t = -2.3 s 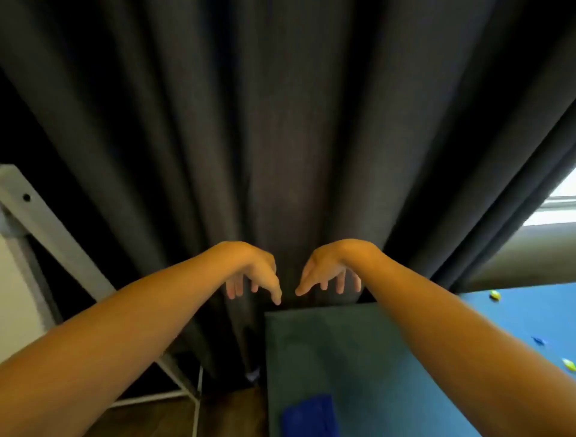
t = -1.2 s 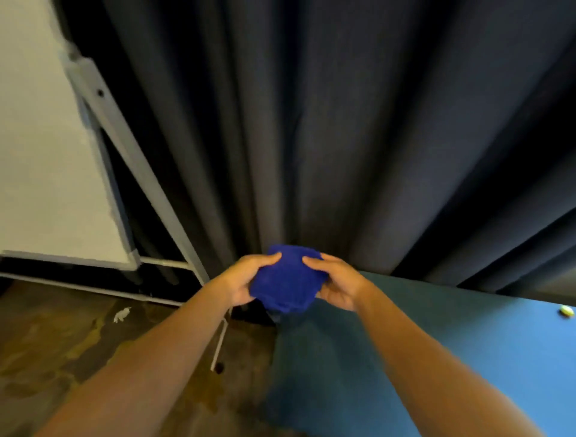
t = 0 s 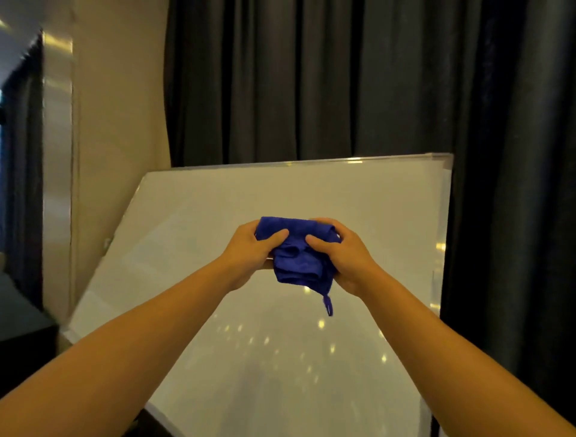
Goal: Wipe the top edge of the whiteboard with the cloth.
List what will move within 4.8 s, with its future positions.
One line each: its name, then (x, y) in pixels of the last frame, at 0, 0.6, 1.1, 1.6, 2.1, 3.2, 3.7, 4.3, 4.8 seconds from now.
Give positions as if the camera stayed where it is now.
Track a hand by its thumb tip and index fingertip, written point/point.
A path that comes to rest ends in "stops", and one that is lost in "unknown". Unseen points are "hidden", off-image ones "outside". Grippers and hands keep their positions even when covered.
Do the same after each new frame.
blue cloth: (299, 253) (261, 179) (252, 162) (261, 164) (279, 164) (309, 167) (316, 166) (354, 166) (390, 165)
left hand: (286, 232)/(289, 226) (267, 173)/(272, 171) (269, 165)/(271, 155) (279, 170)/(276, 167) (277, 160)/(274, 172) (285, 185)/(279, 166) (314, 186)/(302, 166) (355, 188)/(341, 163) (367, 191)/(353, 166)
right hand: (307, 239)/(308, 224) (280, 172)/(281, 166) (272, 156)/(274, 154) (266, 179)/(273, 158) (290, 179)/(300, 156) (311, 173)/(332, 157) (315, 178)/(332, 160) (352, 182)/(364, 162) (389, 177)/(405, 153)

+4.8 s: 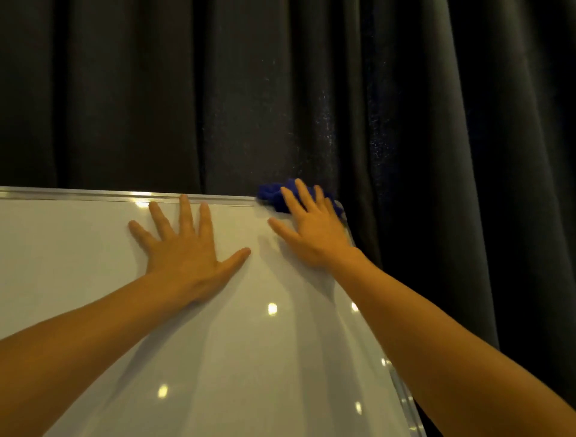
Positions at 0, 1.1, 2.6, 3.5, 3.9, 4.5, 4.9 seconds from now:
blue cloth: (295, 198) outside (248, 186) (368, 256) (343, 208) (360, 350) (373, 421)
left hand: (246, 247)/(202, 199) outside (254, 272)/(218, 211) (336, 279)/(313, 218) (332, 277)/(315, 220) (328, 304)/(328, 259) (355, 354)/(352, 295)
right hand: (272, 221)/(286, 186) outside (241, 202)/(251, 173) (368, 267)/(358, 271) (315, 216)/(338, 200) (325, 370)/(360, 335) outside/(371, 403)

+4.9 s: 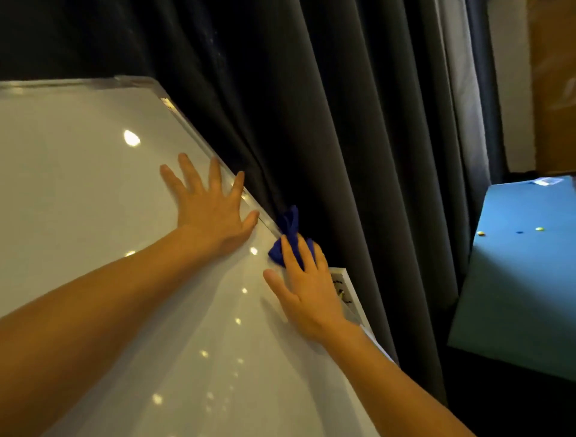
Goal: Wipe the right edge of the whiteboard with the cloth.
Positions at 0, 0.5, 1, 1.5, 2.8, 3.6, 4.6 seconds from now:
blue cloth: (290, 241) (297, 244) (402, 258) (387, 301) (417, 365) (418, 352) (517, 434)
left hand: (260, 207)/(239, 164) (260, 219)/(258, 187) (328, 242)/(328, 212) (361, 276)/(352, 267) outside/(416, 376) outside/(422, 382) outside/(431, 381)
right hand: (265, 271)/(284, 234) (264, 275)/(287, 239) (378, 282)/(398, 243) (342, 325)/(367, 284) (406, 426)/(418, 368) (413, 414)/(424, 355) outside/(552, 434)

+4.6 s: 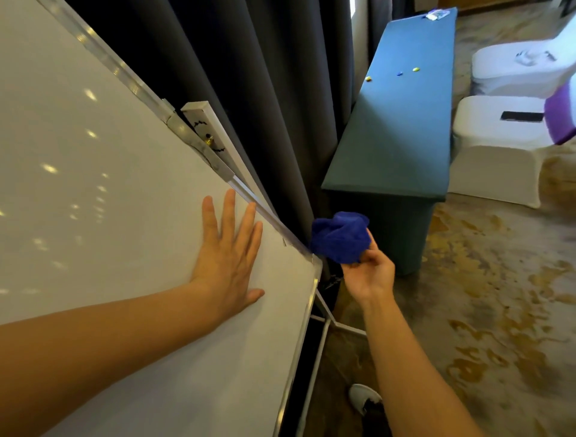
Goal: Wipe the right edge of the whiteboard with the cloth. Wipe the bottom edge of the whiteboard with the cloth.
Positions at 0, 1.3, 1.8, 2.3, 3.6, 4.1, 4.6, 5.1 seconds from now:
blue cloth: (340, 237) (315, 301) (308, 326) (317, 294) (317, 326) (311, 331) (333, 362) outside
left hand: (271, 284)/(265, 214) (289, 294)/(288, 234) (288, 297)/(290, 237) (285, 291)/(281, 244) (334, 361)/(320, 327) (288, 304)/(286, 312) (321, 317)/(310, 331) (282, 373)/(293, 370)
right hand: (363, 249)/(363, 231) (328, 272)/(300, 289) (318, 285)/(295, 305) (334, 255)/(302, 281) (324, 319)/(312, 342) (313, 331)/(297, 358) (324, 351)/(332, 379) outside

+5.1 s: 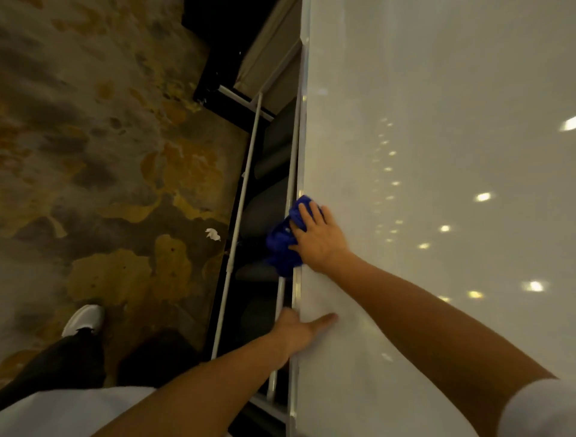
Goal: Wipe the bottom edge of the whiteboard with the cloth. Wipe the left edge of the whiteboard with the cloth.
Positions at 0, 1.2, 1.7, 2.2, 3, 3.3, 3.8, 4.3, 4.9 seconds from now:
blue cloth: (288, 238) (294, 119) (296, 91) (301, 91) (321, 54) (319, 40) (309, 28) (310, 21) (309, 3)
left hand: (337, 310)/(314, 312) (328, 139)/(314, 159) (327, 107)/(299, 134) (332, 92)/(311, 115) (337, 73)/(306, 112) (313, 59)/(324, 89) (300, 43)/(309, 69) (302, 4)/(315, 28) outside/(314, 4)
right hand: (290, 243)/(294, 221) (290, 126)/(291, 127) (293, 108)/(286, 109) (298, 92)/(291, 99) (321, 61)/(326, 59) (317, 52)/(312, 33) (314, 25)/(308, 1) (312, 26)/outside (309, 11)/outside

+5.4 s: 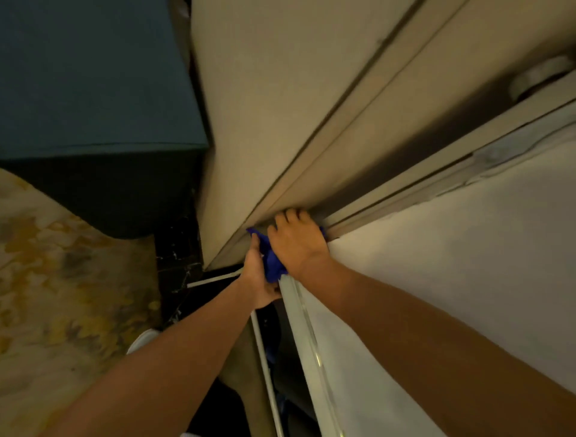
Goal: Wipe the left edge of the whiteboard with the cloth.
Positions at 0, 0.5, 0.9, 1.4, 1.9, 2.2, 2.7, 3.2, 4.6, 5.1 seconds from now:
blue cloth: (273, 257) (283, 236) (288, 240) (308, 237) (267, 256) (333, 223) (417, 197) outside outside hidden
left hand: (257, 235)/(291, 250) (262, 230)/(289, 247) (240, 225)/(272, 255) (245, 225)/(277, 257) (247, 226)/(280, 252) (267, 229)/(282, 254) (390, 174)/(401, 194) (552, 87)/(513, 127) outside outside
right hand: (278, 238)/(280, 227) (264, 274)/(265, 246) (247, 272)/(283, 224) (272, 264)/(312, 216) (269, 295)/(262, 241) (316, 252)/(328, 198) (400, 241)/(434, 178) outside outside outside

